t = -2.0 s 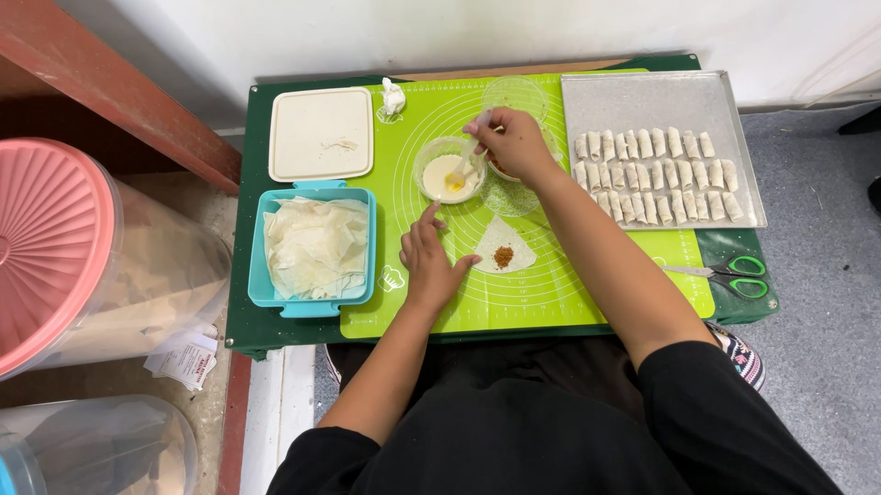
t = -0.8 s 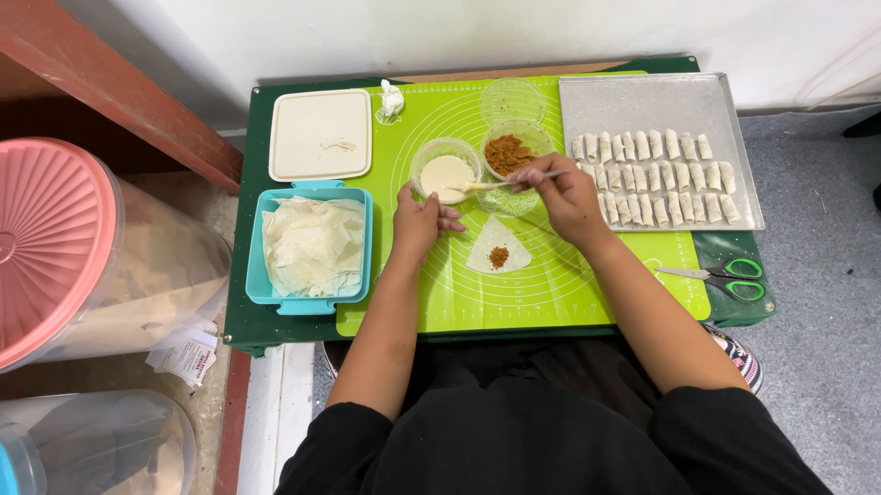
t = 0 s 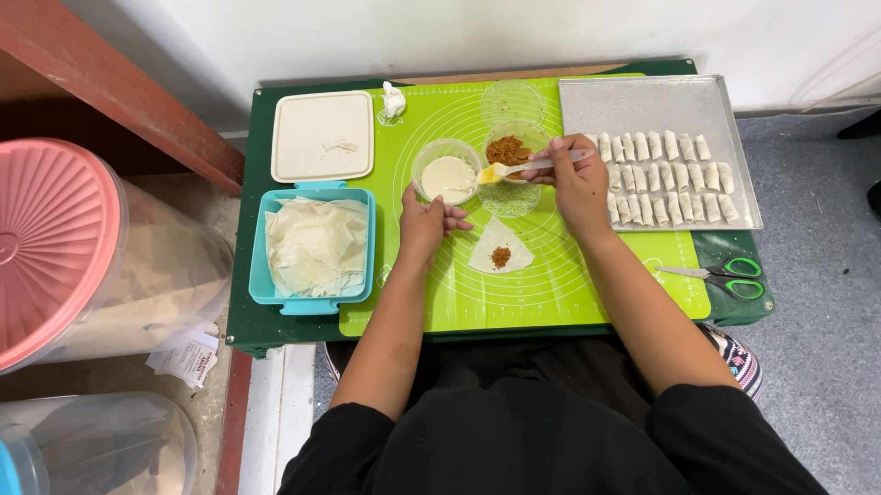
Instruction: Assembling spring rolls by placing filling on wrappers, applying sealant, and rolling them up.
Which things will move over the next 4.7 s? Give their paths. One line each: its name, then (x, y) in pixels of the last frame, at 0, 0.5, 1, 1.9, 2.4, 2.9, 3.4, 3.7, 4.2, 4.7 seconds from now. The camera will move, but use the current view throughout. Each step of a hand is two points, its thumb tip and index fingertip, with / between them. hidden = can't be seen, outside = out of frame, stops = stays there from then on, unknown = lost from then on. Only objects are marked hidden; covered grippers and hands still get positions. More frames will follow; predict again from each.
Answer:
pastry brush with yellow bristles and clear handle: (533, 164) (515, 185) (531, 152) (546, 208) (549, 206) (549, 209) (545, 202) (545, 196) (535, 201) (534, 205)
left hand: (437, 199)/(416, 186) (439, 199)/(415, 186) (441, 201)/(412, 188) (481, 258)/(489, 243) stops
right hand: (561, 138)/(555, 150) (513, 190)/(517, 192) (566, 134)/(561, 144) (582, 190)/(582, 195) (580, 191)/(580, 196) (576, 193)/(577, 198) (569, 179)/(571, 186) (566, 169)/(568, 176) (553, 172)/(555, 181) (546, 178)/(548, 187)

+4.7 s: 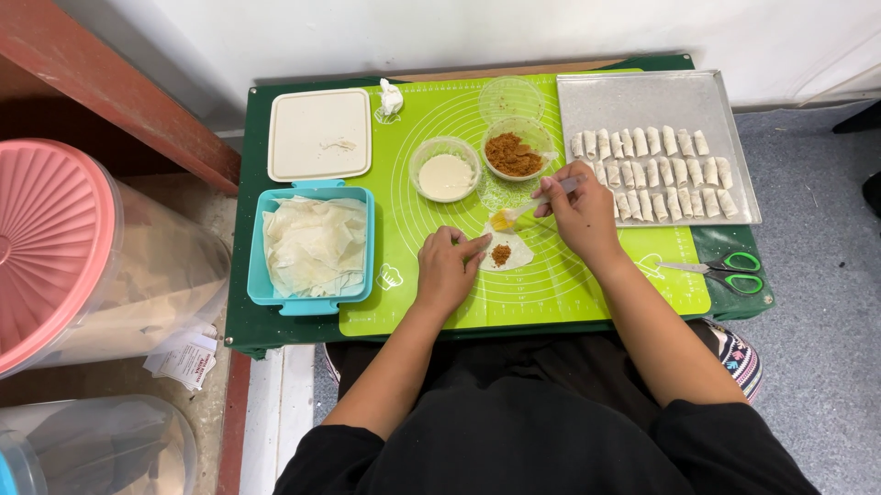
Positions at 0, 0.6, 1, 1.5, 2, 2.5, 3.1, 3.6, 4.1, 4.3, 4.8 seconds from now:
pastry brush with yellow bristles and clear handle: (534, 202) (541, 199) (542, 200) (550, 178) (477, 159) stops
left hand: (479, 253)/(488, 241) (479, 253)/(488, 243) (479, 253)/(488, 243) (478, 253)/(486, 244) (472, 248)/(471, 237) (475, 267)/(459, 272) (471, 268)/(459, 267) (473, 263)/(462, 261) (479, 261)/(464, 250) (481, 262)/(467, 250) (486, 263)/(471, 251)
right hand: (547, 176)/(549, 185) (555, 173)/(557, 181) (553, 175)/(556, 183) (580, 150)/(578, 157) (540, 176)/(557, 168) (527, 261)/(539, 263) (532, 262)/(540, 261) (529, 260)/(536, 249) (522, 261)/(532, 246) (516, 265)/(527, 246) (515, 265)/(523, 242)

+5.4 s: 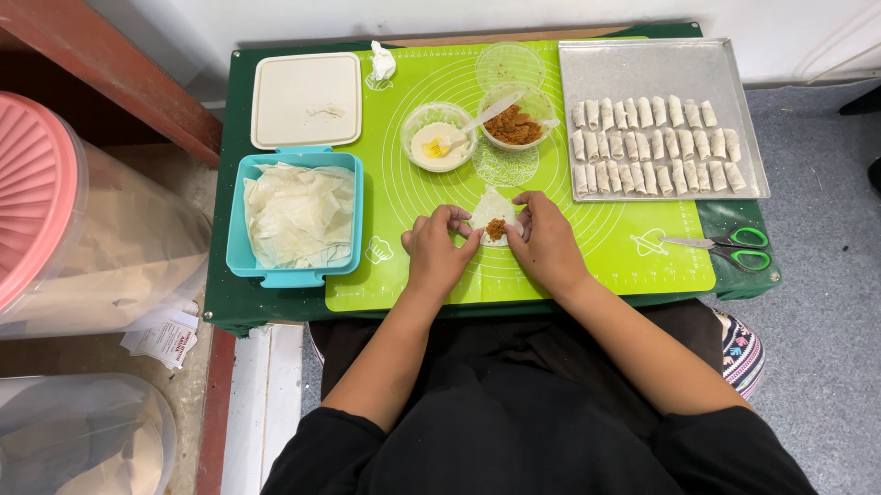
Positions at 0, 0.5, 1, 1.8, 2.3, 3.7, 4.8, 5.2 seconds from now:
left hand: (480, 233)/(465, 221) (476, 235)/(461, 221) (476, 234)/(465, 224) (494, 235)/(488, 225) (492, 238)/(485, 228) (472, 258)/(489, 239) (479, 247)/(483, 239) (485, 252)/(483, 237)
right hand: (510, 227)/(518, 202) (502, 238)/(505, 222) (504, 246)/(498, 235) (507, 247)/(500, 238) (513, 243)/(502, 232) (527, 224)/(503, 213) (507, 246)/(509, 239) (505, 238)/(509, 236)

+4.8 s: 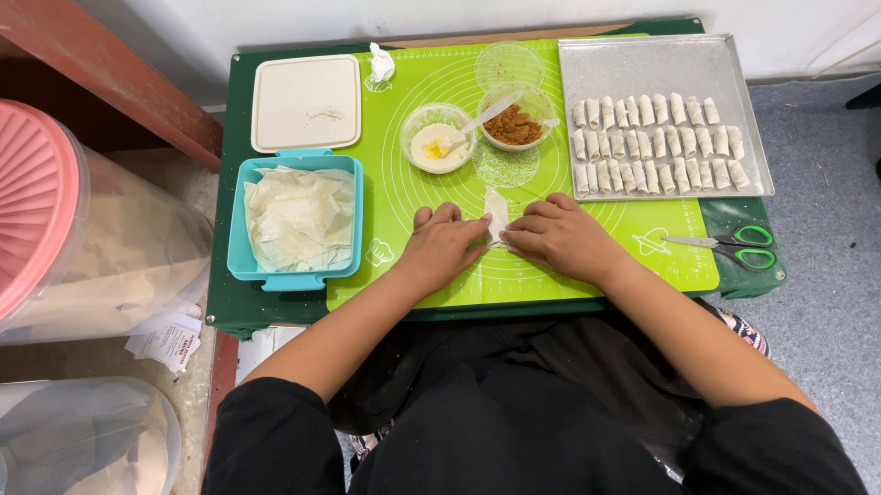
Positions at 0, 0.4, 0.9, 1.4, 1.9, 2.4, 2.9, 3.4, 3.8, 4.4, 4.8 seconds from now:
left hand: (479, 247)/(484, 240) (486, 252)/(484, 237) (488, 242)/(486, 237) (487, 243)/(485, 236) (486, 233)/(484, 233) (491, 230)/(480, 230) (487, 230)/(484, 232) stops

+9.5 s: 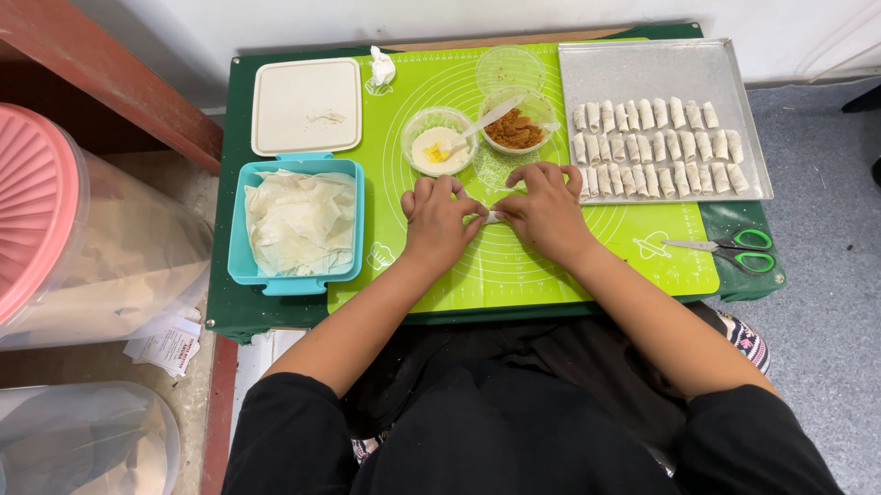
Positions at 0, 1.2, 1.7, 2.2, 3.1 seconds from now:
spring roll wrapper with brown filling: (493, 216) (505, 208) (626, 134) (745, 103) (731, 105)
left hand: (478, 221)/(478, 216) (490, 217)/(487, 212) (523, 199)/(520, 178) (517, 195)/(517, 189) (518, 185)/(517, 180)
right hand: (499, 213)/(503, 212) (509, 211)/(508, 200) (634, 141)/(645, 116) (748, 102)/(768, 73) (731, 104)/(753, 80)

